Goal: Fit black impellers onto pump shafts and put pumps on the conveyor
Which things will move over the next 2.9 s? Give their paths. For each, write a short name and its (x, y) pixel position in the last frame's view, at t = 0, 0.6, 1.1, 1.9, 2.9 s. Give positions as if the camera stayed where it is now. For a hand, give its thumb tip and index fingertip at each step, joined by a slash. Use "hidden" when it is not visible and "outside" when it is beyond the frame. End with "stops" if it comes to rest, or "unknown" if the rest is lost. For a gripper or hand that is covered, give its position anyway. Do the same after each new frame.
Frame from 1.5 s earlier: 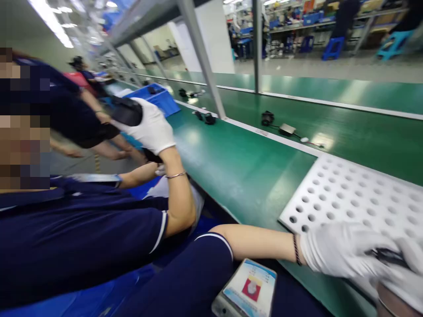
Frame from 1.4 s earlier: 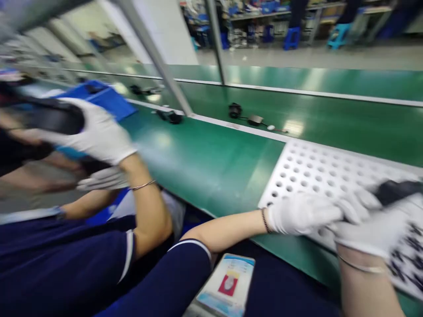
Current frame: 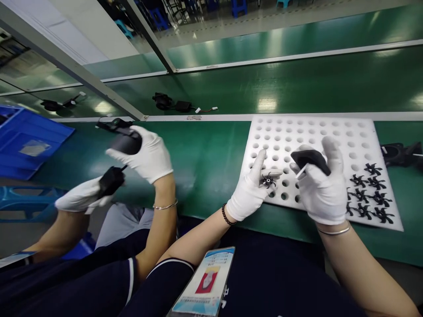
black pump cover with white shaft: (311, 161) (293, 175) (295, 178) (292, 181) (272, 143)
black impeller rotor: (268, 180) (273, 182) (271, 182) (278, 186) hidden
left hand: (279, 186)/(264, 149) (279, 187)/(276, 156) (271, 187)/(265, 151) (290, 198)/(284, 150) (202, 123)/(199, 126)
right hand: (305, 165)/(320, 146) (281, 187)/(300, 165) (282, 191)/(297, 160) (292, 187)/(290, 164) (285, 127)/(271, 131)

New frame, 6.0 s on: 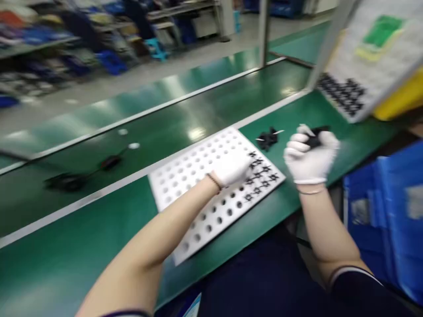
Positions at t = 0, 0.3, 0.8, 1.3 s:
black pump cover with white shaft: (315, 137) (274, 146) (232, 162) (213, 173)
black impeller rotor: hidden (238, 160) (215, 192) (200, 205)
left hand: (241, 167)/(239, 171) (233, 164)/(233, 169) (228, 202)/(217, 186) (208, 202)/(211, 204)
right hand: (314, 132)/(302, 132) (284, 139)/(272, 143) (240, 153)/(230, 156) (216, 164)/(213, 165)

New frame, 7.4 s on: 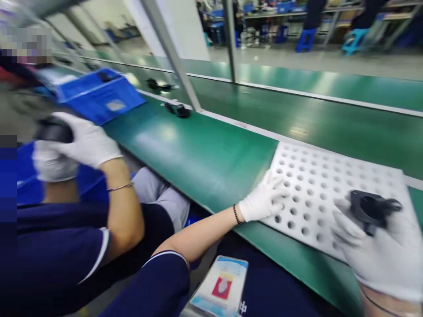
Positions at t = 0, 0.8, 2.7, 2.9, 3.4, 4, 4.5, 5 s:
black pump cover with white shaft: (370, 210) (293, 147) stops
black pump cover with white shaft: hidden outside outside outside outside outside outside (398, 233)
black impeller rotor: hidden hidden hidden (353, 227) (375, 232) (358, 248) (342, 237) (324, 218)
left hand: (282, 204)/(287, 195) (280, 204)/(286, 203) unknown
right hand: (381, 199)/(348, 200) (296, 141)/(294, 143) outside outside outside outside/(420, 224) outside/(391, 212) (370, 236)/(385, 210)

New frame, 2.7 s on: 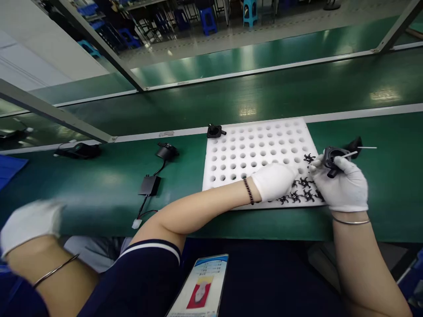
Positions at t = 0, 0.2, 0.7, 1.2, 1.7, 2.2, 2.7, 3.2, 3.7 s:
black pump cover with white shaft: (334, 160) (325, 157) (324, 157) (285, 162) (282, 158) (257, 173) (252, 183) (254, 178) (218, 163)
black impeller rotor: hidden (276, 174) (277, 172) (264, 193) (256, 191) (241, 184) (245, 183) hidden hidden
right hand: (334, 157)/(332, 152) (333, 149)/(318, 151) (339, 153)/(318, 154) (305, 152)/(284, 154) (292, 147)/(275, 153) (259, 182)/(264, 156) (248, 192)/(251, 166) (267, 158)/(253, 165) (222, 147)/(216, 150)

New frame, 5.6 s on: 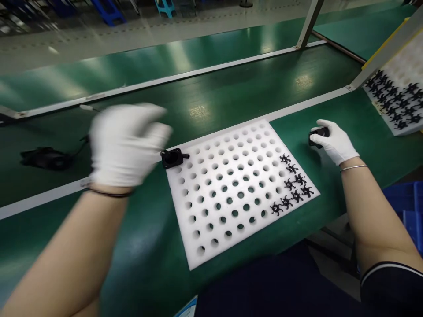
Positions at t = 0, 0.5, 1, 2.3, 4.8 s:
black pump cover with white shaft: (319, 137) (328, 157) (328, 162) (292, 167) (270, 199)
black impeller rotor: hidden (282, 160) (288, 180) (280, 203) hidden
left hand: (173, 128)/(174, 115) (279, 157)/(277, 163) (284, 190)/(279, 191) (278, 204)/(275, 209) (283, 223)/(240, 181)
right hand: (310, 136)/(315, 123) (333, 155)/(337, 142) (367, 150)/(335, 158) (320, 153)/(286, 167) (282, 178)/(256, 189)

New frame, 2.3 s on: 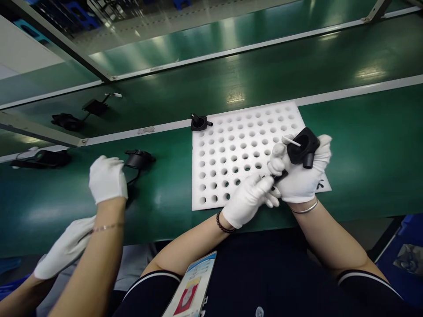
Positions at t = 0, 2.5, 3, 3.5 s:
black pump cover with white shaft: (303, 147) (269, 170) (282, 149) (186, 147)
black pump body with cable: (139, 160) (139, 160) (139, 160) (110, 156)
left hand: (276, 178)/(275, 185) (274, 192)/(243, 141) (141, 137)/(128, 141) (151, 155)/(145, 146)
right hand: (336, 129)/(294, 142) (286, 150)/(259, 158) (304, 130)/(275, 139) (182, 131)/(181, 132)

